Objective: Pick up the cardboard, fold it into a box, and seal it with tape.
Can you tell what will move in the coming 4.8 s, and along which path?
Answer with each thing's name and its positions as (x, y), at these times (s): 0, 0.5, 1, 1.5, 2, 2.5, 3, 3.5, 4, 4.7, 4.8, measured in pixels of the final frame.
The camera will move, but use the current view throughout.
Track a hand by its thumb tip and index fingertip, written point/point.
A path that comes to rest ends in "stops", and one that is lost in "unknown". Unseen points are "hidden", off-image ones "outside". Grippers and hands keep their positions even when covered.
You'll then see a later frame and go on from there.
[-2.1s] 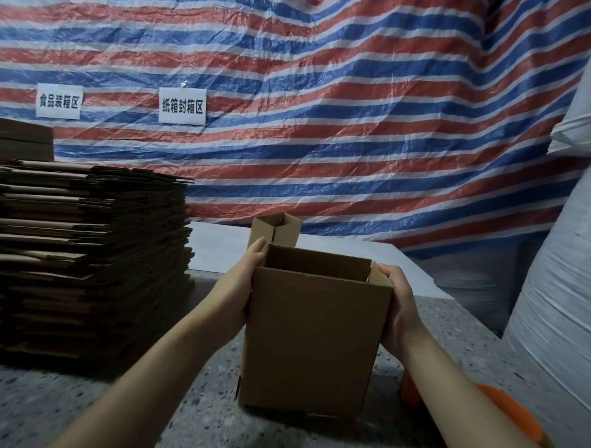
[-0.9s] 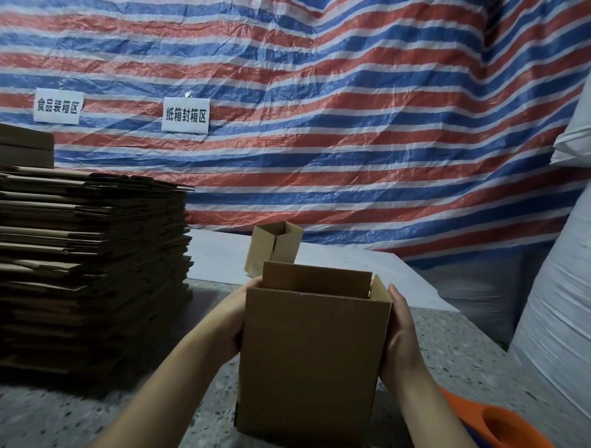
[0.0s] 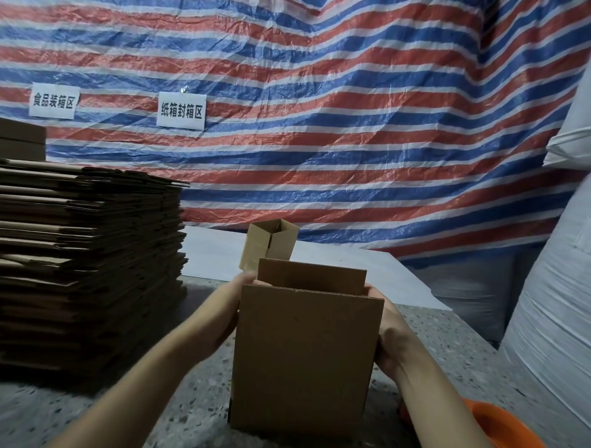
brown cardboard box: (305, 351) (301, 354) (301, 355) (302, 358) (302, 364) (301, 366) (302, 364) (305, 367) (304, 367) (303, 364) (304, 362)
orange and blue tape dispenser: (494, 425) (494, 425) (494, 425) (494, 425) (494, 425) (494, 425) (494, 425) outside (461, 437) (382, 237) (357, 232)
left hand: (264, 272)/(279, 294) (276, 288)/(281, 294) (277, 294)/(253, 253) (285, 299)/(294, 232) (286, 292)/(322, 274) (312, 302)/(317, 301) (296, 301)/(317, 291) (303, 301)/(317, 289) (307, 300)/(319, 295) stops
right hand: (338, 296)/(339, 282) (343, 293)/(338, 281) (364, 281)/(338, 283) (340, 302)/(338, 283) (349, 294)/(339, 294) (339, 298)/(337, 299) (347, 293)/(337, 296) (426, 376)/(469, 393) (426, 420)/(467, 438) (406, 201)/(376, 227) (389, 193)/(361, 222)

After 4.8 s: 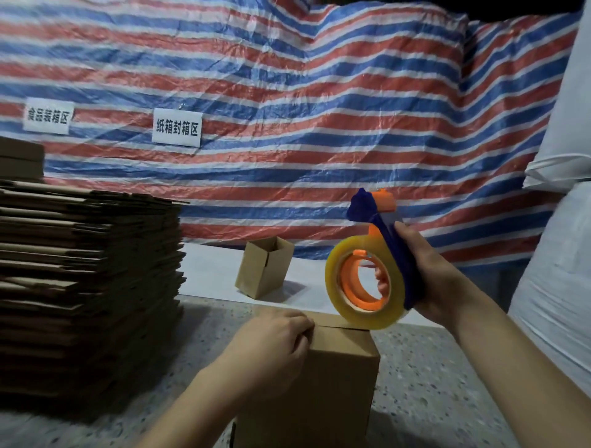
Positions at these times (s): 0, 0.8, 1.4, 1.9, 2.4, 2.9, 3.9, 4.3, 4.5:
orange and blue tape dispenser: (372, 263) (353, 273) (352, 271) (351, 271) (350, 276) (363, 285) (324, 294) stops
left hand: (312, 326)/(320, 317) (287, 200)/(302, 231) (310, 207)/(315, 227) (300, 212)/(305, 227) (271, 230)/(281, 243) (231, 257)/(240, 271) (241, 317)/(230, 341) (255, 322)/(235, 347) (252, 322)/(251, 338)
right hand: (390, 218)/(362, 245) (359, 238)/(339, 262) (350, 238)/(332, 256) (351, 237)/(332, 254) (334, 234)/(332, 260) (339, 245)/(339, 266) (287, 271)/(311, 277) stops

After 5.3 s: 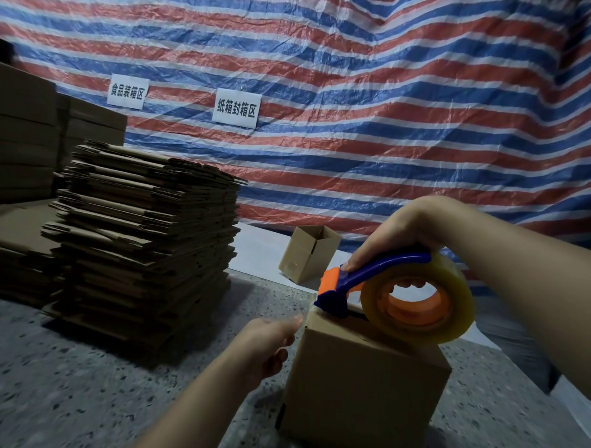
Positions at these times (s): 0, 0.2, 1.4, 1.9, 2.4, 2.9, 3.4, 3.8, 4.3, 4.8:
orange and blue tape dispenser: (403, 296) (403, 296) (401, 297) (400, 296) (400, 295) (409, 295) (448, 290) (388, 279) stops
left hand: (305, 316)/(300, 332) (307, 317)/(299, 337) (296, 294)/(291, 325) (306, 295)/(318, 277) (316, 308)/(332, 301) (316, 309)/(334, 306) (314, 300)/(329, 294) (313, 311)/(333, 308) (272, 250)/(322, 272) (289, 247)/(280, 261)
right hand: (346, 270)/(373, 279) (345, 270)/(372, 279) (344, 271)/(372, 282) (344, 272)/(370, 282) (344, 271)/(369, 279) (361, 276)/(386, 282) (399, 255)/(415, 271) (367, 226)/(358, 252) (383, 229)/(363, 256) (370, 226)/(363, 250)

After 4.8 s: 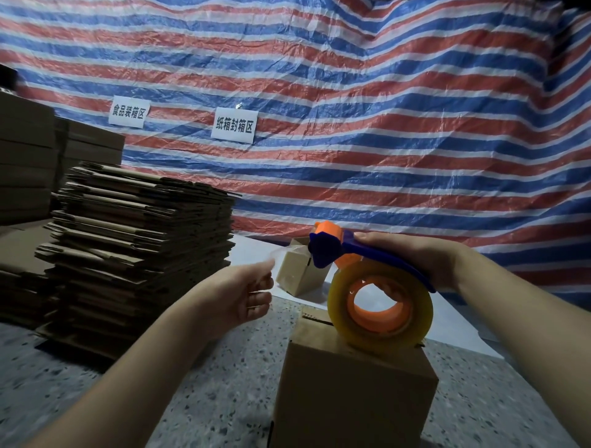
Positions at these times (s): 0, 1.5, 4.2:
orange and blue tape dispenser: (374, 289) (367, 297) (393, 304)
left hand: (279, 263)/(270, 277) (304, 338)/(302, 341) (313, 307)/(329, 314)
right hand: (355, 241)/(350, 265) (320, 263)/(338, 279) (345, 274)/(366, 289)

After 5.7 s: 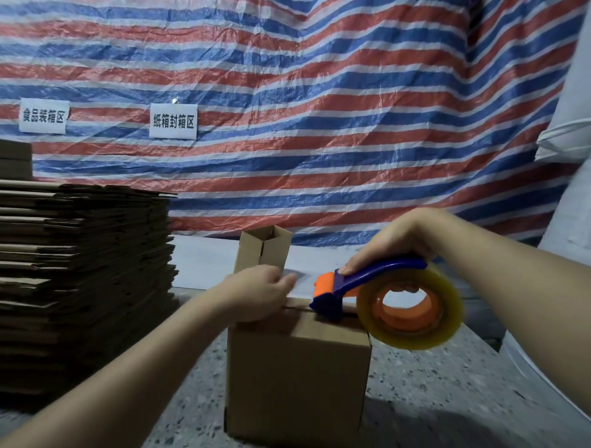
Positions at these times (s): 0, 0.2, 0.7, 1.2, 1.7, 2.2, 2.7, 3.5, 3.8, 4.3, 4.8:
orange and blue tape dispenser: (393, 300) (393, 299) (450, 306) (447, 332) (502, 336) (472, 340) (481, 363) (468, 438) outside stops
left hand: (295, 270)/(288, 290) (305, 290)/(307, 304) (306, 292)/(307, 303) (347, 296)/(340, 308) (351, 299)/(345, 305) (367, 310)/(344, 311) (371, 312)/(341, 312) (369, 322)/(347, 325) (379, 316)/(345, 312) (338, 268)/(331, 270) (257, 288)/(259, 290)
right hand: (341, 275)/(364, 286) (342, 274)/(365, 285) (400, 278)/(413, 290) (401, 300)/(414, 314) (449, 305)/(456, 318) (405, 327)/(438, 329) (421, 359)/(455, 352) (420, 445)/(458, 412) (431, 365)/(432, 337) (345, 323)/(363, 306) (346, 329)/(365, 316)

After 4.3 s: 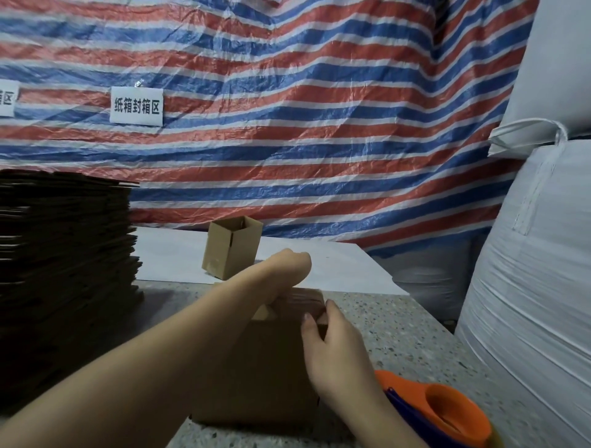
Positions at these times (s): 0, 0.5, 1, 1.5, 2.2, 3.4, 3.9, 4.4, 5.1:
brown cardboard box: (259, 360) (258, 353) (260, 352) (261, 325) (266, 305) (251, 249) (247, 247) (241, 250) (241, 250)
left hand: (300, 255)/(294, 257) (220, 276)/(223, 278) (209, 273)/(210, 317) (223, 276)/(222, 276) (239, 295)/(226, 264) (256, 251)/(225, 236) (247, 249)/(223, 241) (264, 275)/(264, 293) (220, 277)/(215, 304)
right hand: (303, 305)/(322, 289) (304, 311)/(324, 299) (320, 275)/(315, 338) (308, 286)/(311, 289) (296, 297)/(312, 271) (293, 262)/(298, 254) (323, 266)/(326, 271) (336, 303)/(341, 317) (282, 297)/(272, 325)

